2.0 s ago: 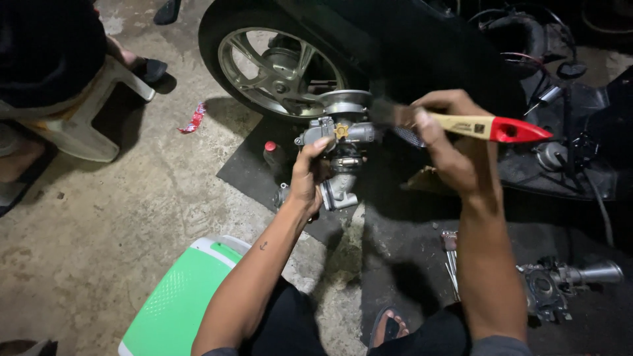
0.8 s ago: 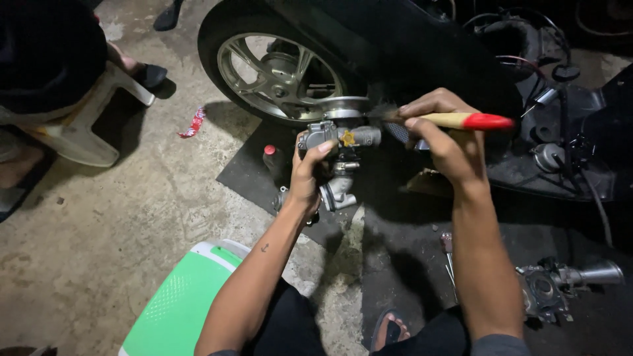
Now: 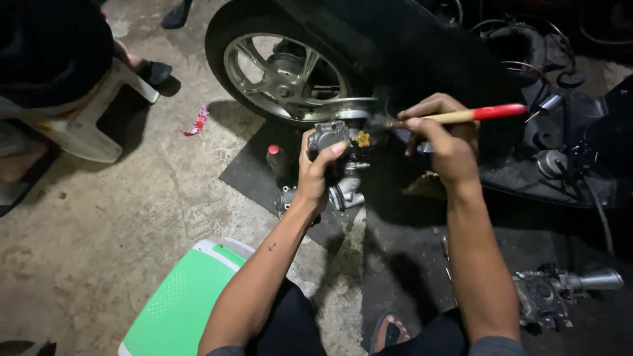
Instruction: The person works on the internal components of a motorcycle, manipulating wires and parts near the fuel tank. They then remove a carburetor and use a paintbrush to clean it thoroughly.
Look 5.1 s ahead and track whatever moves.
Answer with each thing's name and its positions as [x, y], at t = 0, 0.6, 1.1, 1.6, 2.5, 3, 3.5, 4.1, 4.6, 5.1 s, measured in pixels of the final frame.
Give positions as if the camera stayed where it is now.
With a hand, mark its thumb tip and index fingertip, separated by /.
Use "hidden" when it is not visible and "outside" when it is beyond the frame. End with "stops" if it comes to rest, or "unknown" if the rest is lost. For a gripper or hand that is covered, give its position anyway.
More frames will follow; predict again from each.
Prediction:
paintbrush with red-tipped wooden handle: [443, 119] [445, 117] [432, 121] [434, 120] [421, 121] [425, 121] [414, 123] [428, 118] [426, 120] [417, 122]
right hand: [409, 119]/[407, 116] [413, 115]/[408, 109] [409, 117]/[404, 110] [401, 118]/[398, 114] [403, 118]/[399, 112] [395, 120]/[391, 114] [396, 121]/[392, 115] [402, 115]/[399, 108] [399, 118]/[394, 114] [390, 120]/[387, 114]

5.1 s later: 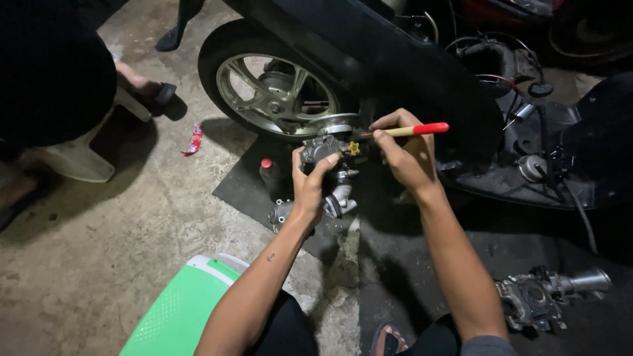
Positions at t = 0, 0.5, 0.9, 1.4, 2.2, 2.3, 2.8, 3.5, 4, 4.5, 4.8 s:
paintbrush with red-tipped wooden handle: [401, 132] [400, 130] [393, 133] [392, 132] [396, 131] [398, 132] [389, 135] [396, 132] [383, 135] stops

